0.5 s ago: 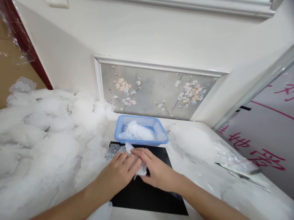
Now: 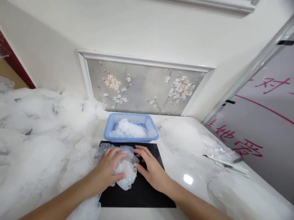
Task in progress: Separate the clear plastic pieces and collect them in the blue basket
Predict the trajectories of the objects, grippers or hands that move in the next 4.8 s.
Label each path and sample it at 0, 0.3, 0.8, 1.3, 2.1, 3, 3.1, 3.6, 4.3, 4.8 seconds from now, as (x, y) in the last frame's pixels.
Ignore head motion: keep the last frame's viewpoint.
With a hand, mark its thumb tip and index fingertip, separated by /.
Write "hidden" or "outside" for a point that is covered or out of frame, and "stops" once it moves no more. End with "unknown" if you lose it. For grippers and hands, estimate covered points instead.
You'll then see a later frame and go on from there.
bunch of clear plastic pieces: (125, 170) (127, 172) (122, 176) (122, 178) (124, 180) (124, 180) (124, 180) (126, 175) (121, 166) (120, 163)
clear plastic piece: hidden (132, 157) (139, 157) (141, 158) (142, 158) (147, 169) (149, 168) (161, 166) (163, 165) (162, 168)
clear plastic piece: hidden hidden hidden hidden (123, 153) (128, 162) (130, 161) (145, 144) (160, 158) hidden
left hand: (124, 173)/(129, 158) (124, 178)/(132, 175) (125, 170)/(123, 168) (125, 168)/(132, 164) (119, 150)/(121, 147) (121, 157)/(126, 143) (122, 159)/(127, 143) (128, 183)/(133, 166) (120, 153)/(113, 157) (118, 161)/(123, 142)
right hand: (137, 164)/(131, 152) (137, 155)/(134, 154) (148, 157)/(146, 164) (146, 155)/(150, 159) (149, 151)/(147, 146) (142, 165)/(134, 158) (144, 162)/(138, 164) (149, 146)/(155, 151) (153, 147)/(159, 157) (148, 165)/(137, 163)

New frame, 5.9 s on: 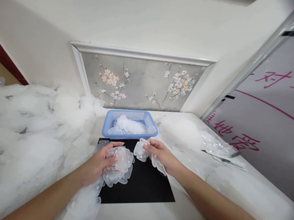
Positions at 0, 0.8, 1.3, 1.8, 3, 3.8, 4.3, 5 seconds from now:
bunch of clear plastic pieces: (119, 162) (116, 164) (117, 159) (118, 158) (122, 155) (117, 164) (118, 164) (120, 167)
clear plastic piece: hidden hidden (123, 184) (124, 187) (142, 148) (148, 165) hidden hidden
clear plastic piece: hidden hidden hidden hidden hidden (133, 154) (143, 149) (144, 159)
left hand: (121, 155)/(123, 145) (120, 158)/(124, 143) (121, 156)/(122, 141) (120, 154)/(121, 141) (119, 161)/(123, 139) (121, 155)/(122, 143) (121, 165)/(123, 149) (121, 169)/(123, 162)
right hand: (144, 143)/(145, 148) (139, 162)/(130, 165) (127, 187)/(130, 171) (129, 187)/(126, 177) (149, 160)/(146, 142) (139, 150)/(140, 152) (153, 145)/(147, 150) (148, 152)/(145, 144)

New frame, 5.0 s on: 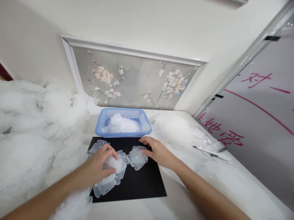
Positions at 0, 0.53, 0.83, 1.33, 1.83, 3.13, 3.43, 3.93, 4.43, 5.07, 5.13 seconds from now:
bunch of clear plastic pieces: (113, 166) (112, 165) (111, 161) (109, 161) (110, 164) (107, 164) (108, 164) (109, 164) (107, 171) stops
clear plastic piece: hidden hidden hidden hidden hidden (133, 147) (136, 146) (134, 156) (151, 166) (151, 163) (150, 163)
left hand: (114, 168)/(116, 162) (115, 169)/(118, 151) (116, 159)/(116, 144) (114, 156)/(114, 141) (115, 162)/(116, 150) (112, 155)/(114, 146) (113, 155)/(114, 146) (115, 156)/(115, 149) (112, 144)/(115, 148) stops
right hand: (141, 151)/(139, 142) (152, 131)/(154, 131) (140, 153)/(139, 142) (141, 156)/(143, 150) (175, 123)/(176, 120) (139, 144)/(141, 148) (142, 139)/(141, 147) (138, 147)/(137, 146) (135, 147)/(136, 152) (138, 144)/(141, 154) (137, 146)/(143, 154)

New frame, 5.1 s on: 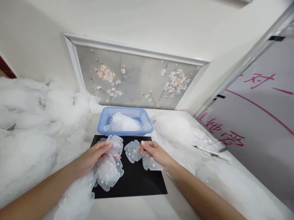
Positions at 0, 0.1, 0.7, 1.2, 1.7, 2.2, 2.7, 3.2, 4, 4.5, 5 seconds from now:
bunch of clear plastic pieces: (108, 169) (108, 169) (110, 172) (110, 175) (111, 163) (112, 159) (113, 158) stops
clear plastic piece: (152, 161) (151, 161) (145, 163) (144, 164) (153, 160) (147, 162) (148, 166) (154, 163) (152, 150) hidden hidden
clear plastic piece: (134, 151) (133, 150) (142, 157) (142, 160) (151, 157) hidden hidden hidden hidden hidden hidden
clear plastic piece: (114, 145) (114, 145) (117, 149) (125, 152) (134, 150) (138, 150) hidden hidden hidden hidden hidden
clear plastic piece: hidden hidden hidden hidden hidden hidden (126, 154) (130, 147) (131, 144) hidden hidden
left hand: (114, 143)/(116, 146) (114, 143)/(116, 147) (117, 154)/(121, 146) (120, 174)/(125, 147) (118, 163)/(117, 156) (116, 161)/(119, 141) (120, 158)/(120, 142) (116, 162)/(117, 140) (118, 157)/(115, 139) (116, 164)/(119, 151) (118, 155)/(121, 152)
right hand: (140, 142)/(142, 152) (139, 144)/(144, 152) (138, 150)/(137, 147) (131, 145)/(134, 152) (140, 141)/(141, 149) (138, 153)/(137, 144) (131, 148)/(133, 154) (138, 145)/(135, 147) (137, 139)/(136, 131) (123, 119)/(122, 113) (123, 143)/(124, 146)

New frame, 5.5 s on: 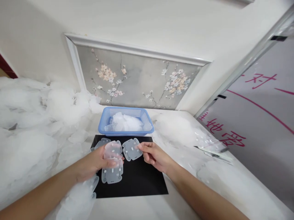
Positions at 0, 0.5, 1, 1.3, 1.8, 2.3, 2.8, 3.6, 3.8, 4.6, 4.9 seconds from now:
clear plastic piece: (132, 150) (131, 152) (132, 151) (133, 152) (152, 166) (154, 163) (151, 164) (141, 175) (142, 176) (152, 168) (150, 166)
clear plastic piece: (113, 150) (112, 148) (114, 149) (115, 149) (120, 154) (128, 158) (132, 159) (139, 169) (141, 173) (151, 166) (149, 163)
clear plastic piece: (112, 172) (112, 168) (113, 169) (113, 169) (114, 173) (114, 173) (114, 172) (117, 162) (123, 162) (130, 150) (137, 154)
clear plastic piece: (101, 145) (101, 145) (101, 145) (101, 145) (101, 145) (101, 145) (101, 145) (101, 145) (101, 145) (111, 147) (113, 151)
left hand: (119, 162)/(120, 147) (118, 153)/(119, 144) (118, 158)/(118, 145) (117, 162)/(120, 145) (117, 173)/(125, 148) (117, 172)/(125, 147) (117, 170)/(124, 148) (114, 160)/(120, 139) (112, 155)/(117, 140) (112, 152)/(112, 146) (111, 156)/(115, 143)
right hand: (138, 144)/(138, 150) (136, 149)/(136, 146) (138, 147)/(136, 141) (137, 147)/(136, 142) (135, 146)/(127, 152) (138, 144)/(137, 152) (134, 151)/(135, 148) (130, 165)/(122, 151) (127, 156)/(128, 159) (136, 145)/(136, 146) (137, 141)/(139, 148)

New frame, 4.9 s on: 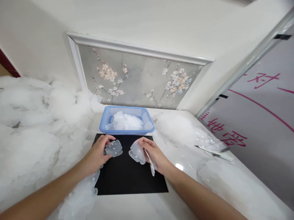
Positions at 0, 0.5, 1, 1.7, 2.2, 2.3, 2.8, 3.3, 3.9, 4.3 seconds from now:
clear plastic piece: (151, 164) (142, 170) (142, 169) (142, 171) (151, 168) (151, 168) (151, 169) (152, 165) hidden hidden
clear plastic piece: (138, 152) (139, 161) (140, 159) (141, 163) (144, 158) (144, 158) (144, 161) (146, 156) hidden hidden
clear plastic piece: (113, 149) (119, 153) (121, 154) (123, 154) (129, 147) (129, 147) (129, 149) (132, 144) (129, 121) hidden
handful of clear plastic pieces: hidden hidden hidden (88, 188) (88, 188) (88, 188) (91, 180) (111, 157) (116, 164) (115, 161)
left hand: (112, 154)/(115, 141) (119, 150)/(120, 138) (111, 165)/(122, 137) (112, 162)/(122, 137) unknown
right hand: (138, 140)/(139, 146) (133, 160)/(127, 145) (133, 159)/(127, 144) (131, 154)/(130, 155) (136, 146)/(136, 144) (136, 146)/(136, 145) (135, 147)/(136, 146) (138, 144)/(139, 143) (134, 116)/(137, 119) (126, 115)/(126, 114)

